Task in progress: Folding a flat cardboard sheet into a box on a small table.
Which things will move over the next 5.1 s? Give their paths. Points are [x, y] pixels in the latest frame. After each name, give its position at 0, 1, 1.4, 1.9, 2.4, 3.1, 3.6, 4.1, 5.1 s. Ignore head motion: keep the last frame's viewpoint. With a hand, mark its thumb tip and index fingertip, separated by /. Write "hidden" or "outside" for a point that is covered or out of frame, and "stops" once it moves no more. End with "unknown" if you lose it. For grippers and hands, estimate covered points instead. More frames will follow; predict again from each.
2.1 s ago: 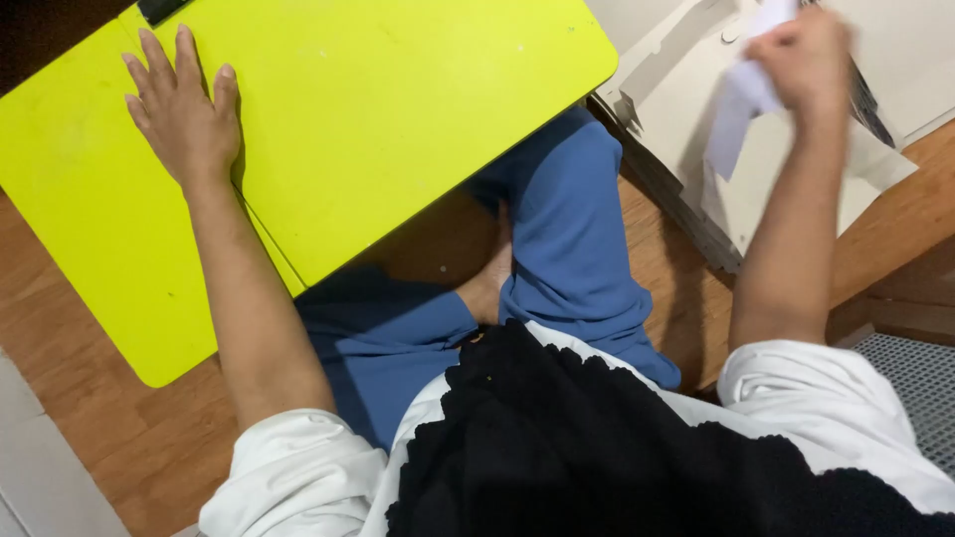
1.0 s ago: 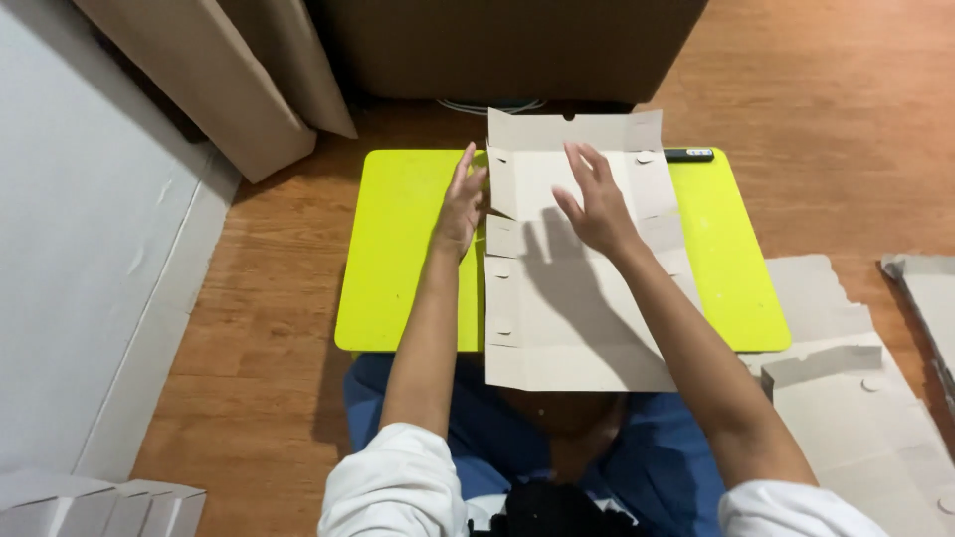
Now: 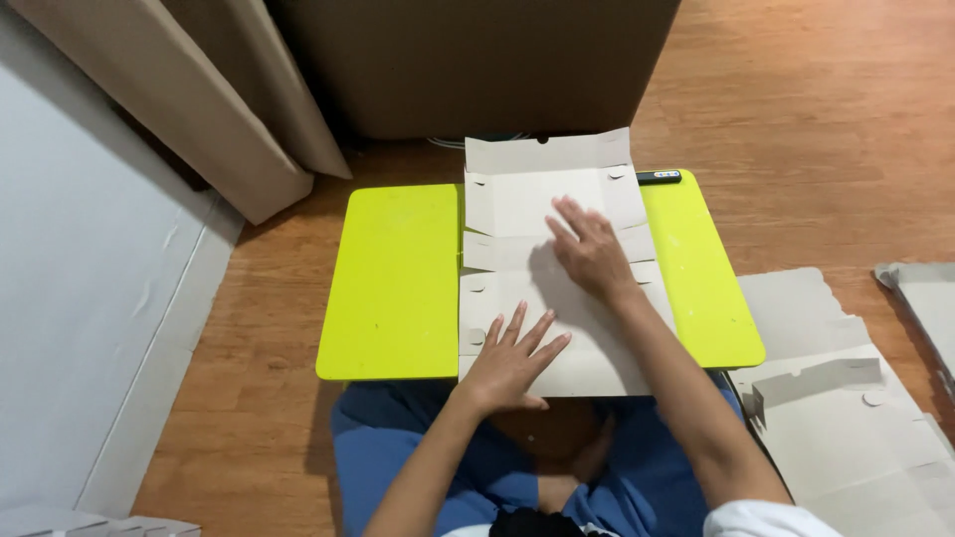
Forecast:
white die-cut cardboard box sheet: [552, 261] [543, 257] [546, 259] [551, 261] [554, 260] [552, 261] [547, 260] [549, 259] [558, 287]
left hand: [542, 410]/[566, 340] [478, 377]/[479, 375] [477, 354]/[471, 355] [516, 359]/[534, 331] [553, 386]/[556, 352] [500, 385]/[508, 342] [497, 383]/[505, 342] [520, 368]/[536, 333] [471, 292]/[455, 256]
right hand: [552, 243]/[544, 223] [635, 385]/[608, 362] [649, 343]/[639, 344] [639, 327]/[648, 308] [522, 388]/[533, 331] [492, 415]/[523, 339] [581, 386]/[608, 324] [614, 371]/[618, 326] [649, 281]/[669, 250]

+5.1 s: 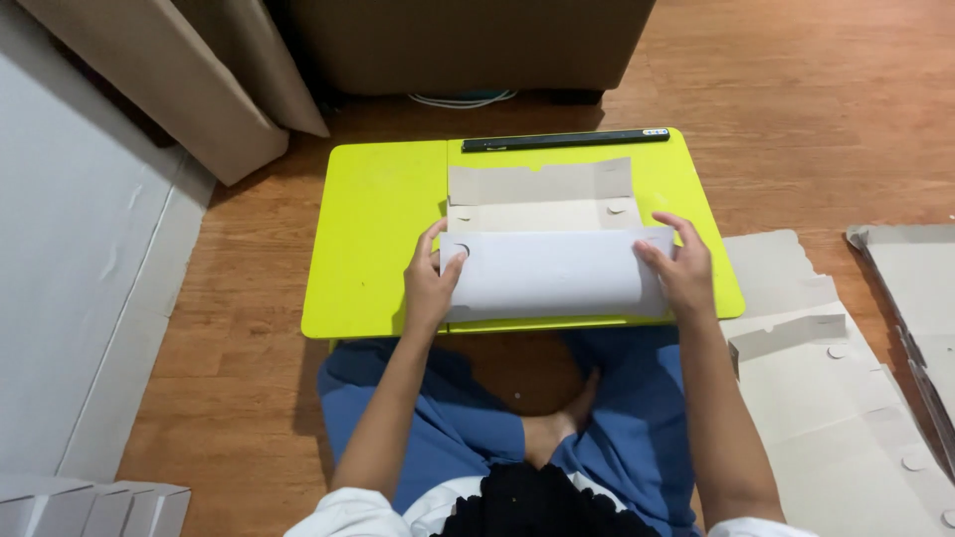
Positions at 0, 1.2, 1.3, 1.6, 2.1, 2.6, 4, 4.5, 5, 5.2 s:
left hand: [462, 257]/[445, 220] [540, 313]/[552, 274] [536, 311]/[539, 274] [509, 309]/[507, 271] [512, 308]/[508, 271] [547, 315]/[561, 284] [606, 284]/[602, 247] [614, 284]/[608, 254] [618, 307]/[617, 289] [544, 293]/[540, 263]
right hand: [639, 245]/[659, 213] [515, 289]/[516, 248] [517, 286]/[524, 247] [502, 274]/[517, 239] [548, 275]/[549, 237] [598, 258]/[603, 232] [573, 278]/[559, 236] [574, 282]/[561, 242] [574, 274]/[561, 237] [585, 265]/[563, 238]

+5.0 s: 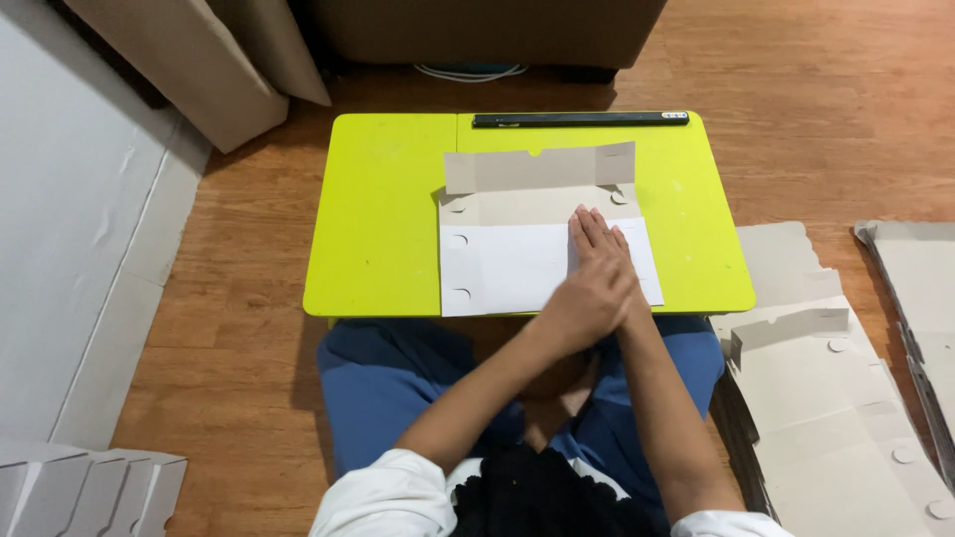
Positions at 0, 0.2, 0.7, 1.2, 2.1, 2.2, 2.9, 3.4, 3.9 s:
left hand: [628, 296]/[627, 277] [551, 277]/[548, 246] [528, 273]/[521, 236] [527, 274]/[519, 236] [459, 201]/[472, 181] [466, 211]/[476, 195] [466, 215]/[474, 208] [515, 232]/[497, 210] [518, 233]/[502, 199]
right hand: [581, 260]/[570, 220] [593, 251]/[571, 222] [544, 211]/[547, 194] [550, 174]/[549, 162] [566, 191]/[556, 194] [577, 188]/[567, 190] [621, 193]/[609, 194] [559, 200]/[561, 203] [527, 215]/[544, 190]

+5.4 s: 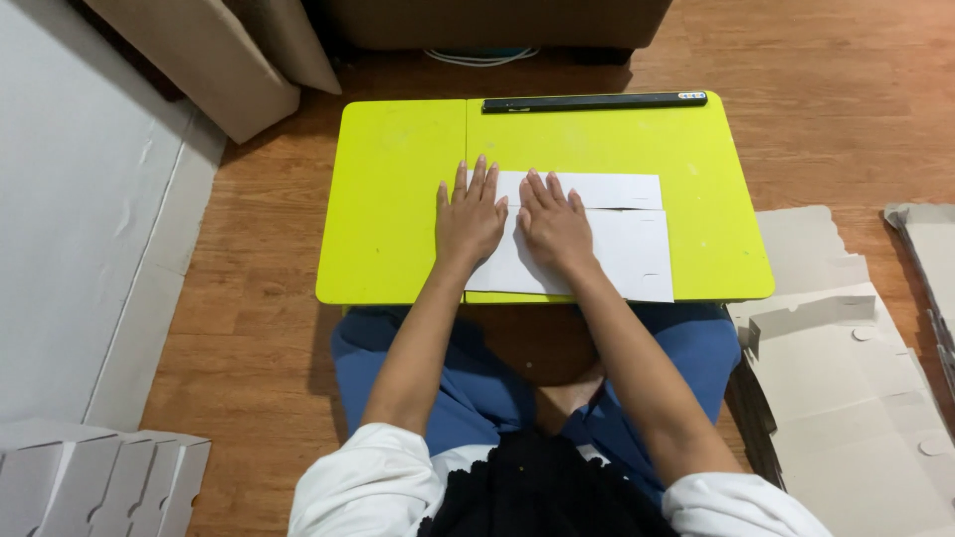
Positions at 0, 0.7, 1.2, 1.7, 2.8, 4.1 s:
white die-cut cardboard box sheet: [564, 234] [568, 232] [558, 226] [563, 239] [553, 243] [544, 276]
left hand: [506, 197]/[495, 168] [506, 197]/[493, 167] [504, 261]/[485, 209] [505, 274]/[479, 204] [457, 264]/[449, 261] [450, 274]/[441, 239]
right hand: [523, 211]/[524, 184] [645, 195]/[659, 175] [621, 217]/[633, 200] [622, 232]/[634, 207] [700, 213]/[687, 211] [641, 327]/[644, 267]

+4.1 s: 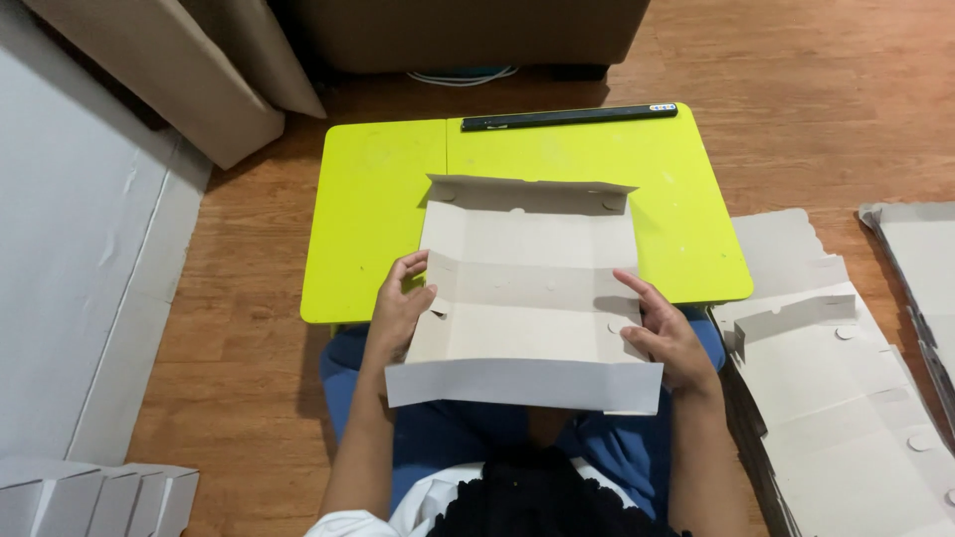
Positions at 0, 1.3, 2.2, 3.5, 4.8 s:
white die-cut cardboard box sheet: [528, 286] [529, 189] stops
left hand: [436, 287]/[427, 253] [443, 220]/[431, 166] [474, 267]/[471, 249] [448, 294]/[458, 278] [460, 283]/[463, 246]
right hand: [626, 333]/[626, 275] [628, 201]/[630, 177] [605, 256]/[602, 229] [635, 262]/[620, 259] [612, 256]/[606, 254]

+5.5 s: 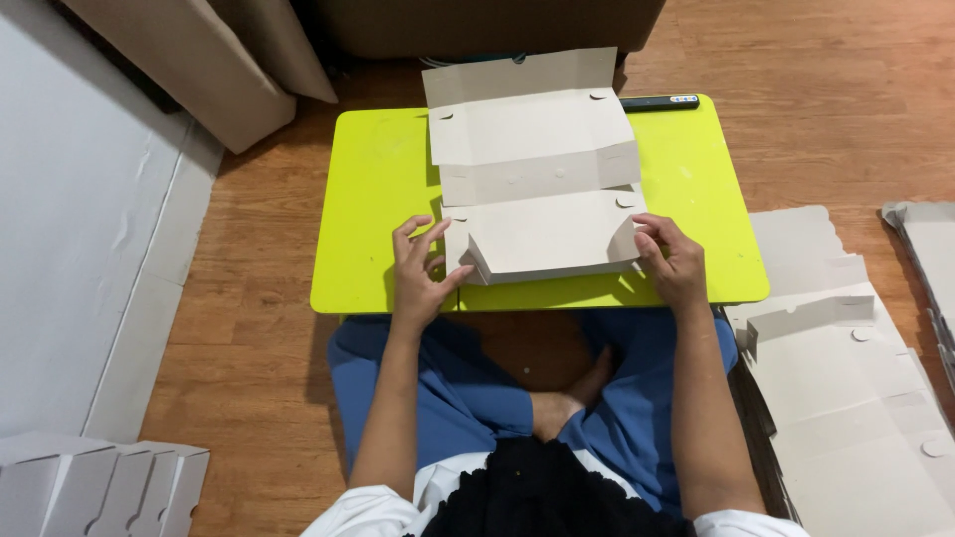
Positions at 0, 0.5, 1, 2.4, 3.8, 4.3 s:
white die-cut cardboard box sheet: [539, 175] [541, 172] [540, 173] [540, 187] [546, 188] [551, 191]
left hand: [473, 268]/[448, 220] [490, 283]/[462, 214] [513, 286]/[508, 238] [607, 283]/[608, 269] [596, 293]/[610, 261] [596, 293]/[612, 274]
right hand: [639, 232]/[633, 218] [635, 229]/[624, 229] [621, 219]/[626, 211] [615, 279]/[615, 268] [604, 282]/[624, 263] [608, 285]/[623, 262]

